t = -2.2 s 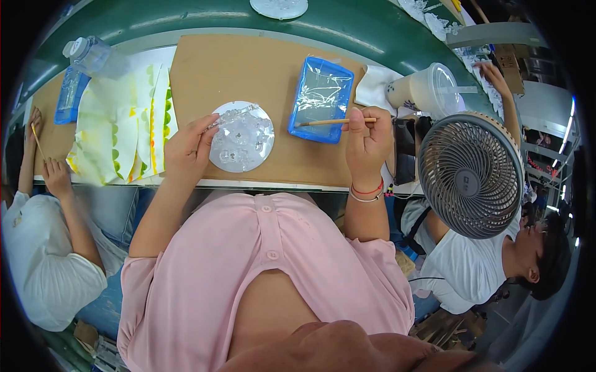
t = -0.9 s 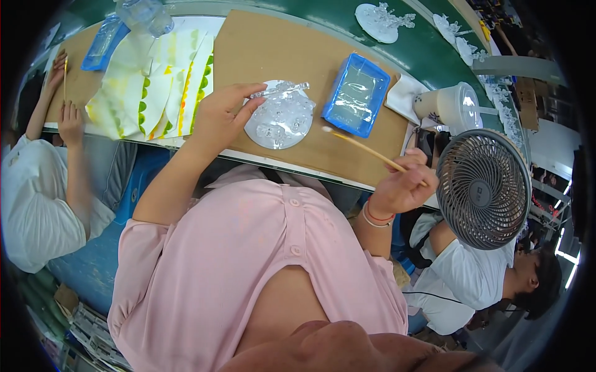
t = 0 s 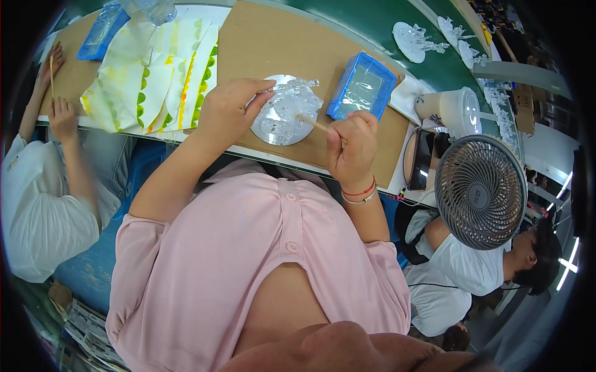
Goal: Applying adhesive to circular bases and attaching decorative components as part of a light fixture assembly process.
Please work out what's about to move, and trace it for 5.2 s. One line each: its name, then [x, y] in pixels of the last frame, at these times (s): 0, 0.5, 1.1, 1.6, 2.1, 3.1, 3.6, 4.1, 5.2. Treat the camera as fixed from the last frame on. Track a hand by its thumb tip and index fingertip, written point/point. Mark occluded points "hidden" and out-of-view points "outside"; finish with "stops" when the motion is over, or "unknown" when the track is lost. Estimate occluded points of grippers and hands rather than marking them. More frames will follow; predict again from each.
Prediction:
thin wooden brush: [322, 128] [324, 136] [309, 137] [291, 128] [279, 127] [322, 122] [326, 119] [329, 116] [345, 138]
left hand: [266, 95]/[270, 84] [270, 97]/[272, 86] [272, 96]/[274, 86] [272, 96]/[274, 85] [274, 96]/[275, 86] [275, 101]/[279, 78] [86, 83]/[62, 65] [272, 102]/[276, 67] [276, 94]/[282, 82]
right hand: [329, 125]/[336, 128] [334, 139]/[341, 140] [324, 152]/[327, 151] [310, 144]/[313, 142] [288, 152]/[288, 147] [329, 122]/[334, 122] [344, 115]/[342, 116] [337, 111]/[339, 113] [351, 137]/[350, 137]

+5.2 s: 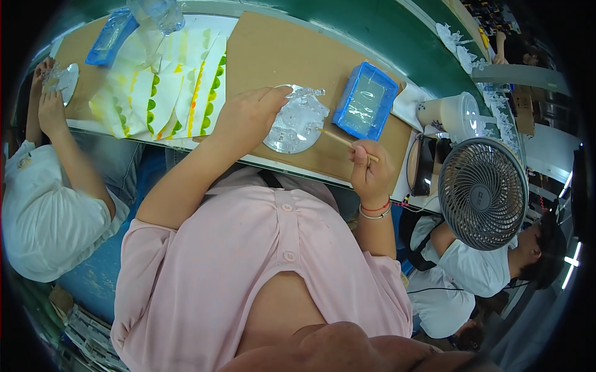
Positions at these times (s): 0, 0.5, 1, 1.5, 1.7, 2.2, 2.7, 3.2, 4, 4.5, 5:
thin wooden brush: [350, 145] [343, 158] [382, 168] [376, 134] [373, 132] [394, 154] [331, 155] [344, 163] [333, 173] [334, 166] [339, 161]
left hand: [283, 103]/[289, 91] [282, 105]/[286, 93] [278, 106]/[280, 88] [216, 121]/[217, 109] [241, 122]/[243, 105] [279, 103]/[286, 88] [275, 104]/[283, 89] [272, 109]/[282, 93] [260, 126]/[299, 95] [267, 145]/[288, 100] [276, 150]/[285, 103]
right hand: [356, 144]/[355, 145] [350, 162]/[349, 163] [394, 179]/[388, 174] [389, 134]/[385, 134] [388, 132]/[384, 131] [416, 162]/[408, 159] [340, 160]/[340, 160] [350, 166]/[348, 167] [344, 172]/[342, 174] [343, 167]/[341, 169] [345, 163]/[344, 166]

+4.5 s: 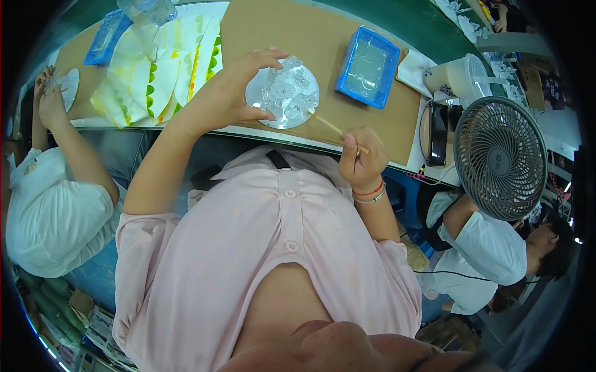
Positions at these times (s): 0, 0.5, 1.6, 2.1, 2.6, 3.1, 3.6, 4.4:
thin wooden brush: [339, 131] [345, 126] [332, 132] [355, 124] [342, 101] [341, 103] [328, 135] [390, 105]
left hand: [268, 116]/[283, 67] [278, 120]/[280, 70] [293, 116]/[273, 69] [286, 114]/[271, 67] [281, 116]/[271, 66] [280, 115]/[270, 68] [286, 114]/[274, 66] [272, 93]/[263, 55]
right hand: [349, 132]/[347, 134] [351, 127]/[350, 131] [339, 140]/[339, 141] [367, 128]/[365, 128] [347, 107]/[349, 108] [346, 107]/[346, 109] [333, 142]/[334, 142] [403, 106]/[398, 106]

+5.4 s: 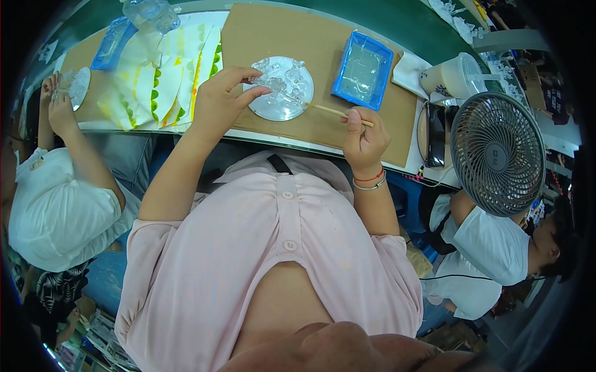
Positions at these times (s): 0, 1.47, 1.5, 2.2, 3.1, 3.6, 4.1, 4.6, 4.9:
round mirror base with clear figurine: [278, 88] [279, 98] [279, 98] [280, 101] [284, 97] [285, 96] stops
thin wooden brush: [341, 114] [317, 140] [317, 140] [334, 138] [390, 119] [385, 117] [346, 125] [347, 125] [327, 131]
left hand: [264, 91]/[257, 73] [274, 112]/[271, 87] [274, 112]/[271, 86] [262, 110]/[264, 99] [281, 112]/[277, 101] [284, 111]/[282, 99] [288, 112]/[286, 101] [290, 111]/[289, 101] [291, 111]/[291, 100]
right hand: [350, 109]/[348, 111] [331, 139]/[329, 140] [330, 141]/[328, 142] [346, 137]/[342, 138] [404, 128]/[398, 127] [399, 123]/[393, 121] [352, 122]/[350, 124] [355, 127]/[352, 129] [335, 136]/[334, 136]

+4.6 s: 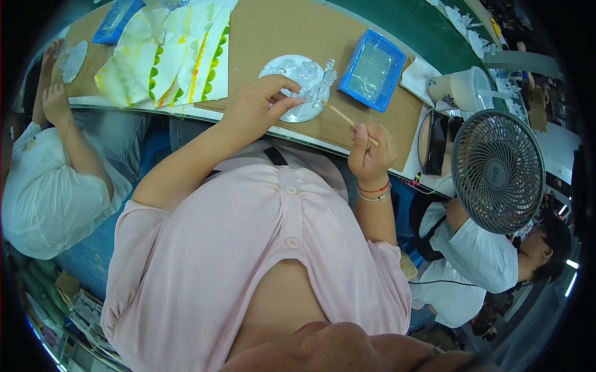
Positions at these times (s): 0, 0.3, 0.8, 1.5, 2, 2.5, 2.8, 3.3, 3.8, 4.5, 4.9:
round mirror base with clear figurine: [294, 88] [295, 88] [296, 89] [299, 90] [301, 92] [302, 92] [302, 93] [305, 92] [302, 95] [288, 49] outside
thin wooden brush: [352, 124] [331, 127] [333, 142] [342, 136] [359, 127] [329, 146] [338, 143] [346, 146] [329, 145] [399, 149] [399, 152]
blue plastic glue tray: [372, 71] [372, 71] [372, 71] [372, 71] [372, 71] [372, 71] [372, 71] [372, 71] [375, 70] [366, 60] [366, 60]
left hand: [295, 102]/[294, 92] [296, 102]/[296, 91] [301, 104]/[305, 93] [303, 105]/[304, 96] [307, 109]/[309, 98] [318, 112]/[315, 99] [316, 111]/[314, 100] [326, 104]/[325, 87] [328, 78]/[352, 75] [285, 18]/[291, 17] outside
right hand: [360, 126]/[357, 128] [339, 133]/[337, 133] [343, 146]/[341, 148] [353, 137]/[351, 139] [366, 129]/[363, 131] [339, 149]/[337, 153] [350, 145]/[346, 148] [358, 150]/[354, 151] [347, 149]/[342, 150] [433, 169]/[422, 160] [431, 168]/[420, 161]

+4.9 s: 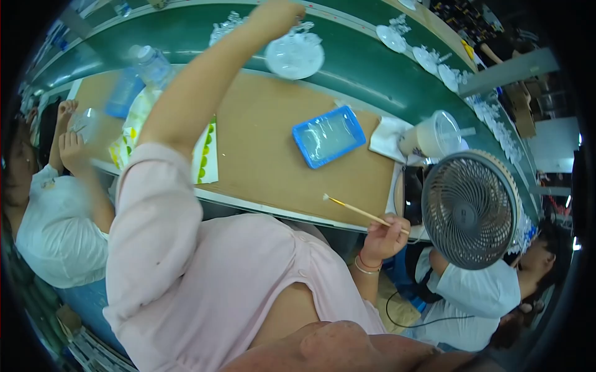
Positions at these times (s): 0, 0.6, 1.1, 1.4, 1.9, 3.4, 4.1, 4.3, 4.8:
round mirror base with clear figurine: [294, 55] [414, 91] stops
thin wooden brush: [367, 215] [374, 209] [385, 200] [369, 179] [383, 160] [383, 151] [346, 185] [353, 189] [359, 192]
blue plastic glue tray: [329, 137] [330, 138] [343, 145] stops
round mirror base with clear figurine: [226, 33] [226, 33] [226, 33] [226, 33] [226, 33] [226, 33] [382, 81] [396, 86] [276, 77]
left hand: [294, 22]/[291, 21] [308, 114]/[303, 127] [311, 129]/[311, 120] [323, 116]/[328, 105] [320, 114]/[319, 102] [319, 107]/[320, 101] [382, 70]/[391, 71] [385, 64]/[385, 64] [271, 44]/[279, 35]
right hand: [398, 224]/[388, 219] [406, 219]/[396, 214] [408, 230]/[403, 212] [356, 215]/[360, 198] [359, 177]/[368, 160] [359, 172]/[369, 155] [330, 210]/[333, 199] [332, 212]/[336, 204] [339, 215]/[345, 206]

